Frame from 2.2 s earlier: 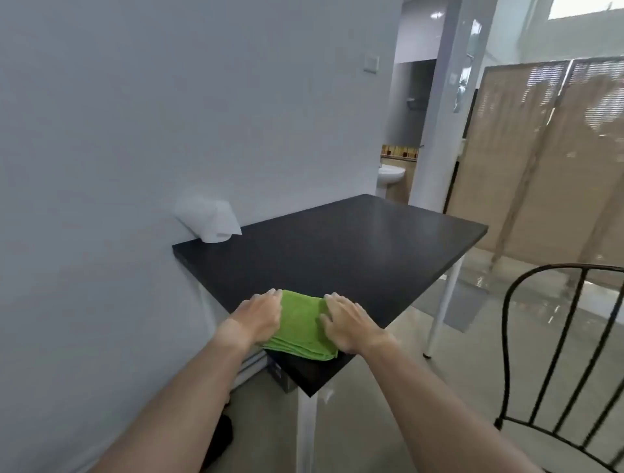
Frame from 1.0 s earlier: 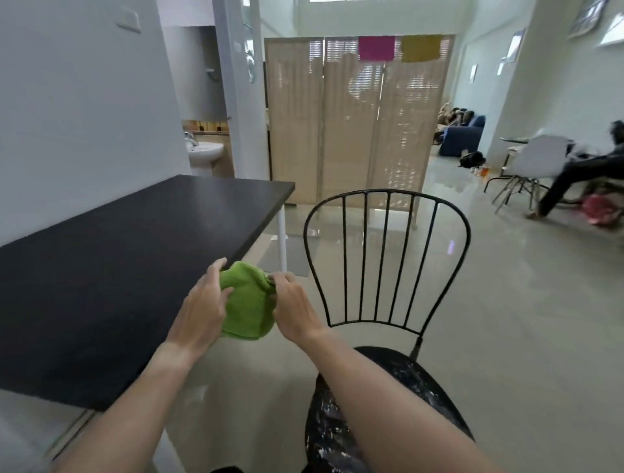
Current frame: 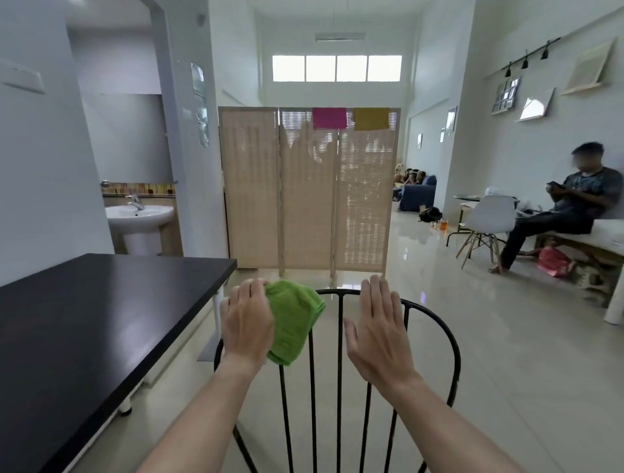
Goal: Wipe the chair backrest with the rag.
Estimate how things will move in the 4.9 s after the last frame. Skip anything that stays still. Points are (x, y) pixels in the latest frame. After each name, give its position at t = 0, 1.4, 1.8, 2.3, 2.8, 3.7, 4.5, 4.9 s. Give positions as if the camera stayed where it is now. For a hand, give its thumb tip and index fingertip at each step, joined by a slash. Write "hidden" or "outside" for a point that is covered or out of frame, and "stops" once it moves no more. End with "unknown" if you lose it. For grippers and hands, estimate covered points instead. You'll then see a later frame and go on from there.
green rag: (289, 318) (335, 303) (412, 324) (413, 313) (432, 353) (439, 376) (431, 441) (444, 361)
left hand: (260, 294)/(263, 288) (335, 289)/(328, 281) (437, 316)/(432, 292) (412, 303)/(402, 280) (453, 362)/(466, 343) (457, 378)/(456, 368) (442, 429)/(442, 423) (455, 343)/(447, 332)
right hand: (350, 318)/(369, 284) (407, 337)/(431, 301) (444, 363)/(472, 330) (458, 382)/(479, 354) (436, 448)/(465, 419) outside/(435, 460) outside/(433, 449) (417, 472)/(435, 447)

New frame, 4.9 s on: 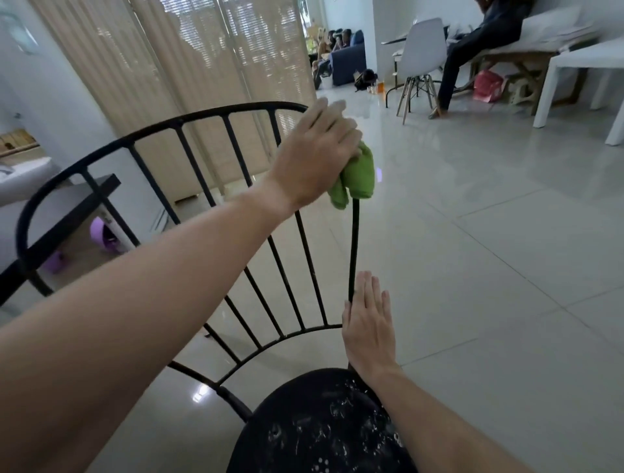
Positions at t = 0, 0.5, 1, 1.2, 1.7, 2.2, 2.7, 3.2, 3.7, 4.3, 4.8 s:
green rag: (347, 174) (201, 83) (246, 150) (266, 171) (284, 271) (298, 256) (178, 83) (242, 178) (293, 307) (154, 105) (212, 201)
left hand: (352, 144)/(344, 137) (138, 38)/(170, 65) (264, 140)/(233, 114) (278, 177)/(235, 152) (312, 279)/(286, 253) (320, 234)/(281, 220) (180, 55)/(132, 22) (269, 188)/(242, 152) (300, 315)/(276, 290) (109, 84)/(86, 66) (232, 222)/(194, 185)
right hand: (352, 301)/(367, 273) (342, 235)/(372, 196) (358, 149)/(326, 92) (353, 146)/(323, 93) (358, 150)/(326, 93) (358, 149)/(326, 93) (360, 150)/(328, 94) (309, 133)/(309, 88) (306, 132)/(311, 88) (297, 133)/(305, 78) (275, 137)/(285, 89)

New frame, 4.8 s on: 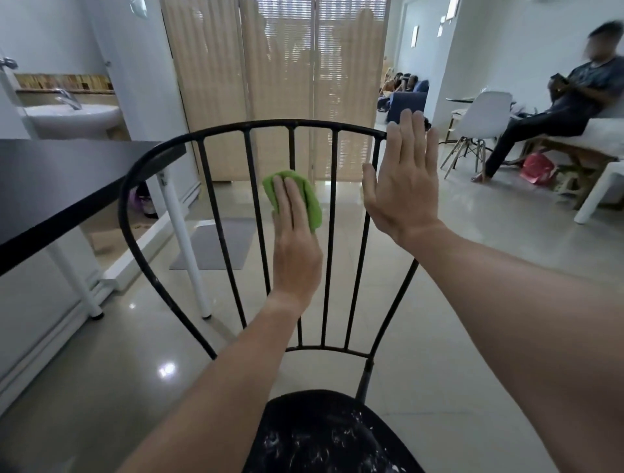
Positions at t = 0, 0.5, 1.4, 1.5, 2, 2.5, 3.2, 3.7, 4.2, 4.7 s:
green rag: (293, 200) (299, 322) (247, 169) (250, 200) (263, 313) (172, 82) (164, 144) (315, 132) (188, 151) (216, 224)
left hand: (301, 225)/(286, 181) (306, 329)/(284, 302) (257, 197)/(243, 152) (260, 227)/(235, 183) (270, 329)/(248, 295) (177, 91)/(134, 22) (188, 172)/(162, 119) (347, 165)/(365, 117) (194, 166)/(187, 109) (228, 254)/(232, 212)
right hand: (373, 162)/(398, 124) (373, 166)/(397, 126) (306, 149)/(322, 119) (304, 150)/(323, 120) (303, 149)/(321, 114) (305, 154)/(324, 121) (323, 154)/(349, 108) (358, 173)/(401, 127) (355, 172)/(399, 124) (285, 197)/(306, 147)

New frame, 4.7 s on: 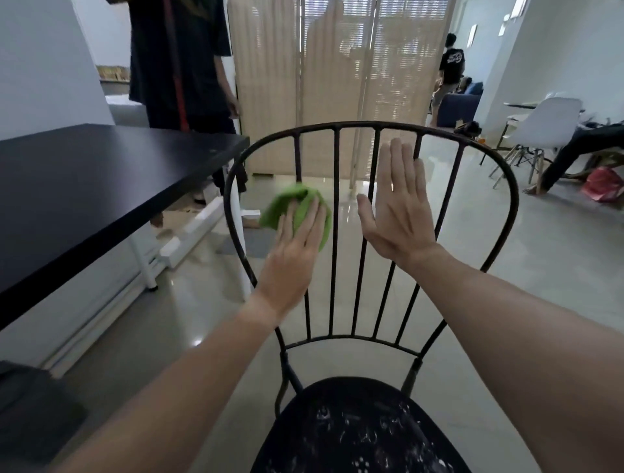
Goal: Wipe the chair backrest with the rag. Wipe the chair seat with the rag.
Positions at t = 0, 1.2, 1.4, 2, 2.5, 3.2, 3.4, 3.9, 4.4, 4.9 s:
green rag: (296, 215) (224, 148) (241, 175) (282, 352) (234, 248) (270, 330) (275, 372) (303, 402) (367, 421) (372, 404)
left hand: (302, 243)/(313, 205) (241, 150)/(241, 110) (245, 208)/(243, 160) (294, 359)/(266, 333) (249, 237)/(219, 208) (280, 334)/(273, 310) (266, 387)/(264, 341) (335, 420)/(329, 378) outside/(410, 429) (409, 446)/(397, 395)
right hand: (364, 194)/(390, 149) (363, 253)/(372, 210) (359, 251)/(371, 210) (358, 252)/(372, 209) (358, 252)/(372, 209) (375, 294)/(388, 251) (382, 341)/(397, 299) (404, 434)/(413, 389) (426, 459)/(435, 417) outside/(452, 432)

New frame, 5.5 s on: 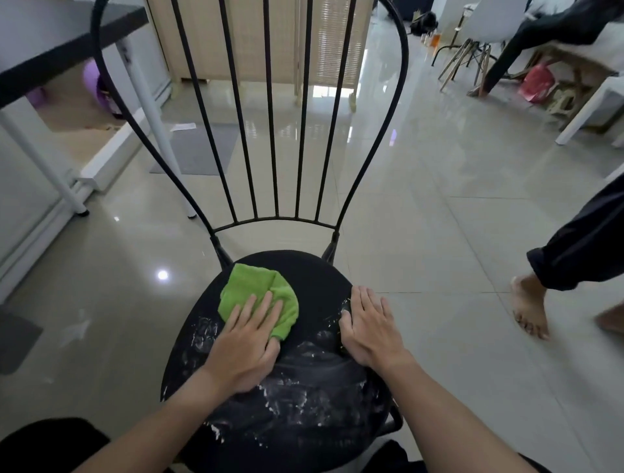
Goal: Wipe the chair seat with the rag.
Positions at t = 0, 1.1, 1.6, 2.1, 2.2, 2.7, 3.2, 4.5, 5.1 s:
green rag: (257, 300) (295, 315) (212, 392) (240, 349) (229, 363) (228, 315) (200, 348) (214, 423) (235, 323)
left hand: (274, 335)/(277, 300) (309, 365)/(309, 332) outside/(231, 402) (274, 368)/(263, 324) (267, 387)/(255, 339) (262, 321)/(248, 288) (232, 354)/(221, 316) (244, 460)/(243, 406) (264, 327)/(261, 290)
right hand: (345, 311)/(357, 284) (352, 314)/(359, 287) (350, 313)/(359, 287) (350, 314)/(358, 287) (350, 314)/(359, 287) (313, 330)/(321, 292) (281, 351)/(293, 311) (287, 350)/(296, 314) (287, 352)/(294, 311)

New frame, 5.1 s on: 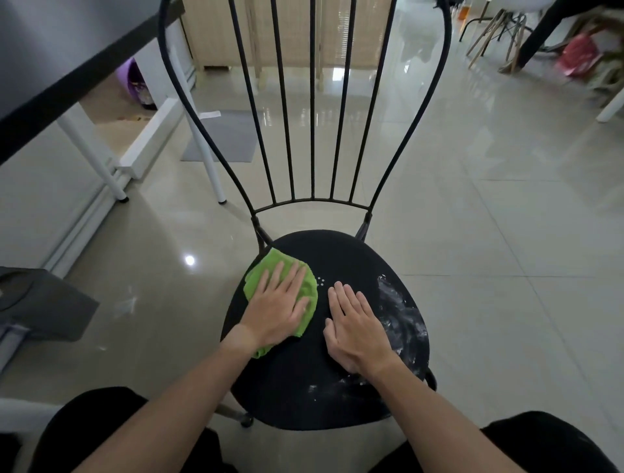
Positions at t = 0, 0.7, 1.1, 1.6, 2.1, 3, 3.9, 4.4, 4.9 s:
green rag: (280, 295) (321, 356) (386, 345) (260, 356) (329, 355) (283, 371) (369, 293) (356, 351) (341, 328)
left hand: (307, 298)/(301, 265) (352, 377)/(337, 338) (420, 367)/(407, 329) (286, 358)/(270, 321) (361, 371)/(346, 330) (309, 384)/(306, 346) (396, 299)/(391, 269) (380, 368)/(382, 329) (371, 326)/(356, 292)
right hand: (330, 319)/(333, 285) (378, 305)/(380, 272) (404, 300)/(407, 270) (367, 291)/(373, 265) (370, 291)/(374, 266) (371, 292)/(373, 267) (418, 311)/(414, 287) (417, 312)/(409, 286) (417, 308)/(408, 285)

